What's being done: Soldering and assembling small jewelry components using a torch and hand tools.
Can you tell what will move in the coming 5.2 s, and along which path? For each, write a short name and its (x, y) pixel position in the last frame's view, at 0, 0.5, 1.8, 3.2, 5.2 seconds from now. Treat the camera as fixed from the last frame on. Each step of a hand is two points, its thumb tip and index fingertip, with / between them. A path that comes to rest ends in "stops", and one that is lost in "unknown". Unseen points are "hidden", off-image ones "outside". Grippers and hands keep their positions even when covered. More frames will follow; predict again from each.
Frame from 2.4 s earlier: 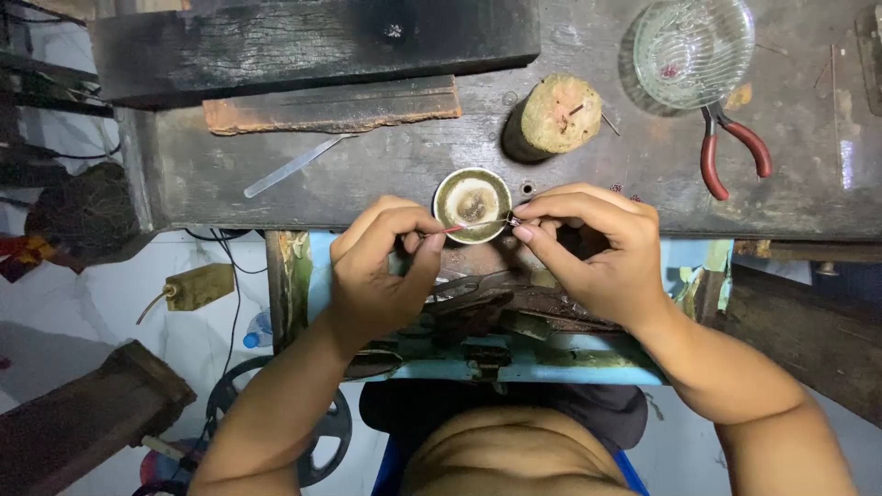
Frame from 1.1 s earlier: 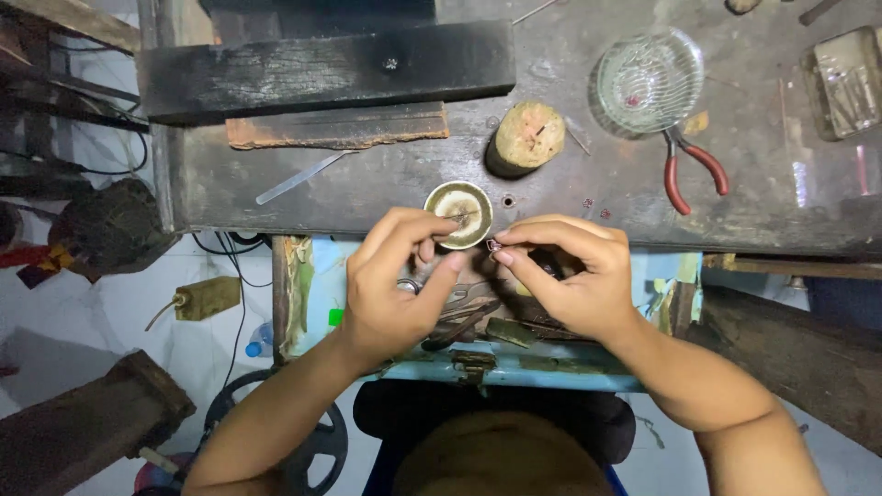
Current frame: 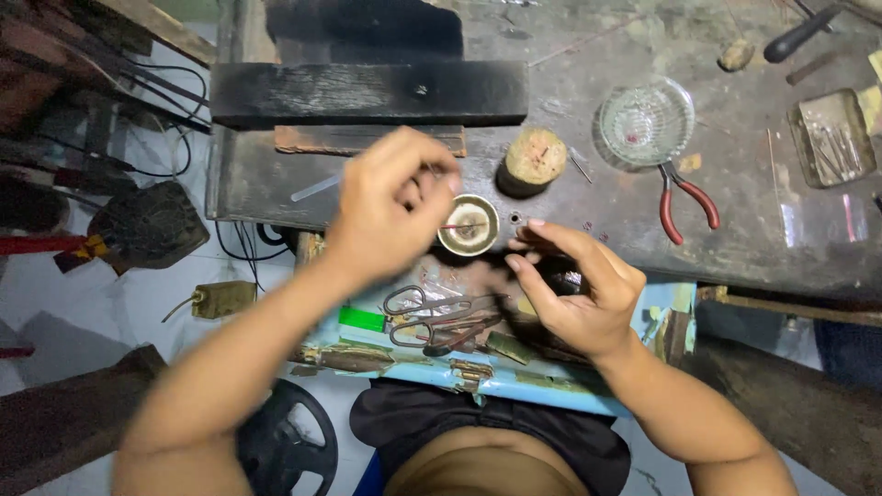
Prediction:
light blue workbench drawer: (485, 325) (485, 325) (474, 319) (487, 296) (487, 296)
left hand: (449, 177)/(454, 171) (422, 87)/(417, 83) (441, 385)/(437, 355) (131, 60)/(138, 45) unknown
right hand: (515, 252)/(530, 228) (484, 265)/(504, 226) (473, 300)/(478, 272) (594, 278)/(611, 259) (472, 333)/(450, 320)

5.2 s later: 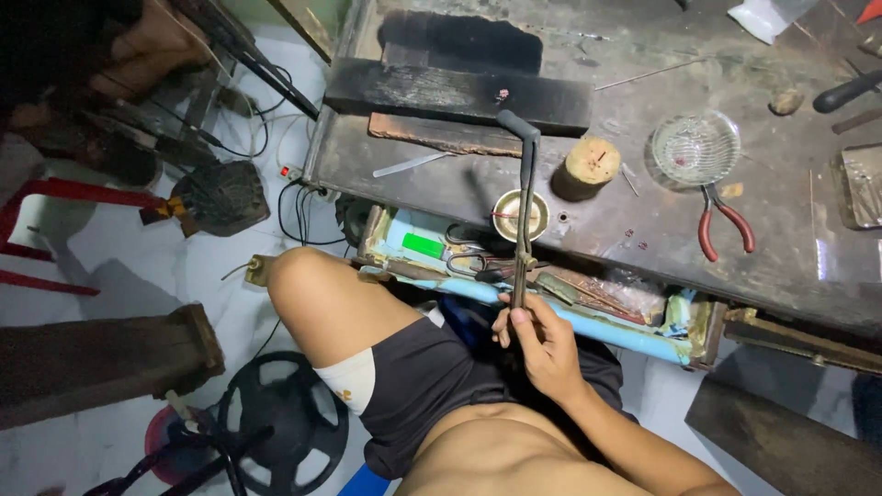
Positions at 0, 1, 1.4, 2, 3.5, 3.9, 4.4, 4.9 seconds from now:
gas soldering torch: (524, 234) (513, 236) (521, 233) (508, 224) (451, 207) (469, 209) (450, 197) (459, 209)
green lighter: (425, 247) (463, 194) (508, 176) hidden (424, 235) stops
right hand: (516, 309)/(498, 296) (497, 328)/(522, 270) (491, 322)/(524, 264) (473, 310)/(515, 249) (567, 265)/(557, 260) (579, 260)/(565, 259) (582, 257)/(567, 253) (586, 258)/(571, 245)

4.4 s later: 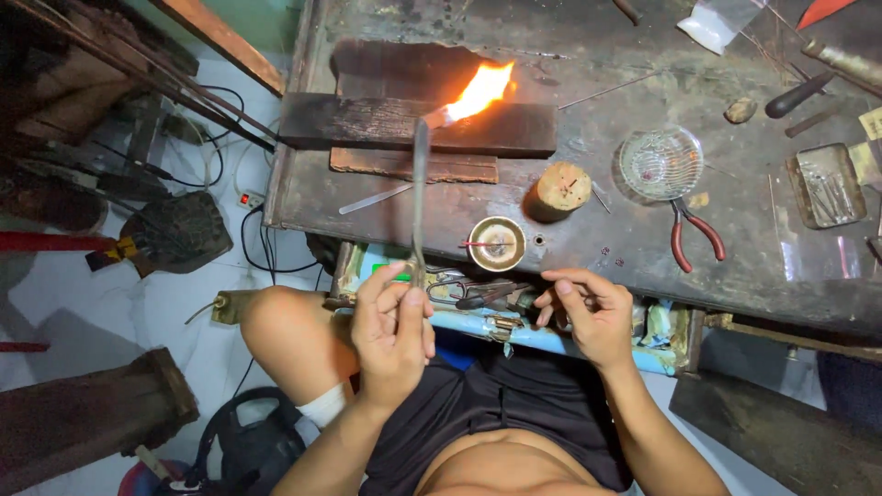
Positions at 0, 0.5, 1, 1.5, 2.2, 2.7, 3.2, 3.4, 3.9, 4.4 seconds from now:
right hand: (559, 283)/(543, 279) (563, 284)/(546, 269) (420, 431)/(416, 383) (421, 425)/(414, 374) (429, 435)/(415, 351) (528, 313)/(526, 289) (546, 292)/(548, 276) stops

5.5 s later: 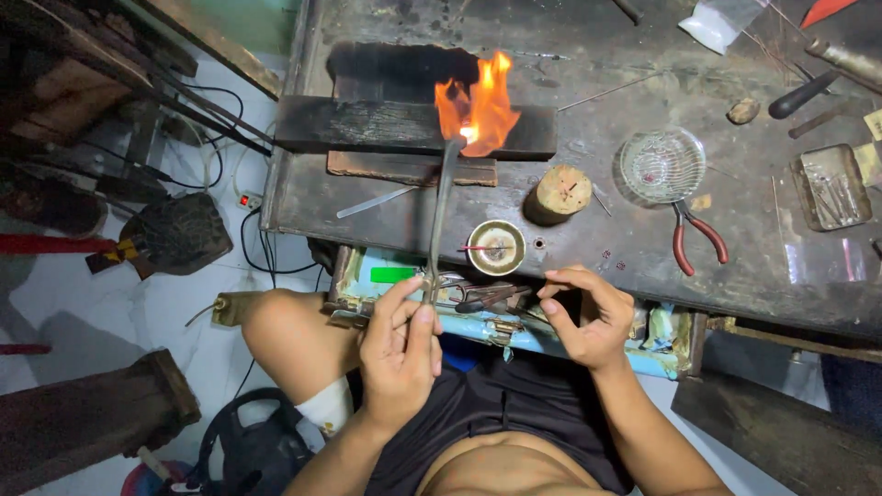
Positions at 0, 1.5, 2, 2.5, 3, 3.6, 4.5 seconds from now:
gas soldering torch: (434, 249) (421, 235) (408, 246) (428, 252) (426, 253) (424, 250) (401, 241)
left hand: (424, 313)/(417, 278) (417, 304)/(407, 271) (407, 310)/(396, 279) (420, 312)/(413, 282) (421, 318)/(413, 285) (414, 312)/(406, 279) (406, 304)/(392, 278)
right hand: (544, 296)/(548, 277) (542, 298)/(547, 278) (475, 376)/(466, 339) (422, 440)/(409, 392) (425, 441)/(408, 382) (528, 344)/(519, 308) (540, 308)/(538, 282)

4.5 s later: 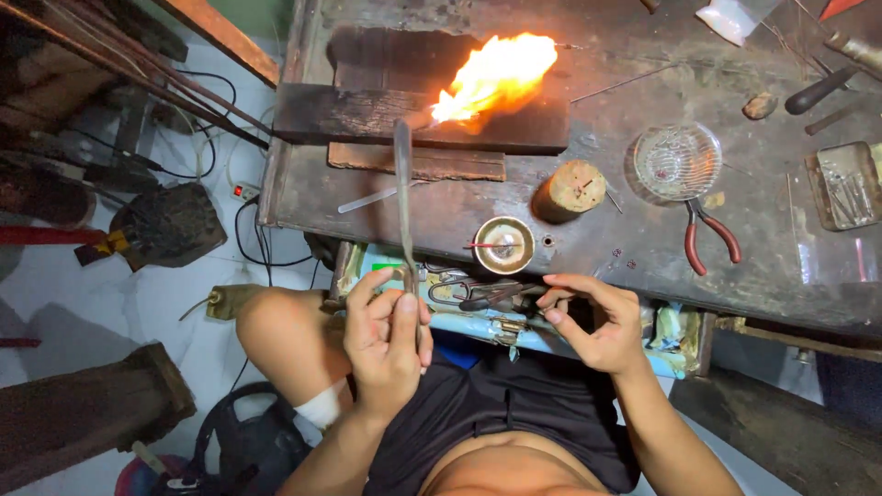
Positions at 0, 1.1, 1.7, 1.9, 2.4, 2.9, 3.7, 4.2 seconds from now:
gas soldering torch: (407, 238) (415, 243) (411, 240) (402, 242) (415, 237) (419, 248) (491, 240) (489, 241)
left hand: (411, 303)/(397, 276) (414, 305)/(401, 276) (411, 302)/(400, 273) (406, 305)/(394, 279) (413, 294)/(404, 264) (423, 309)/(411, 285) (470, 298)/(489, 273) (468, 297)/(487, 272)

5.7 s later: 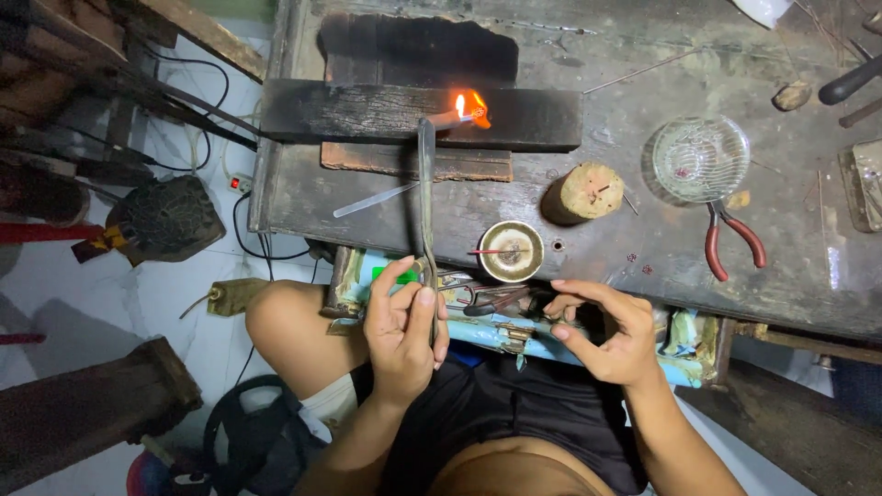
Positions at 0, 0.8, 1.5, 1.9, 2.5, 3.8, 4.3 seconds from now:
gas soldering torch: (426, 234) (418, 243) (358, 239) (34, 122) hidden hidden hidden
light blue workbench drawer: (524, 311) (524, 311) (524, 311) (524, 311) (524, 311) (524, 309) (528, 346)
left hand: (418, 294)/(410, 261) (418, 304)/(407, 271) (370, 303)/(350, 281) (44, 131)/outside (253, 133)/(257, 131) (157, 473)/(149, 495) (362, 221)/(362, 199)
right hand: (548, 320)/(550, 288) (554, 322)/(556, 285) (553, 325)/(555, 289) (538, 336)/(539, 303) (519, 350)/(521, 326) (547, 372)/(549, 343) (541, 427)/(546, 410)

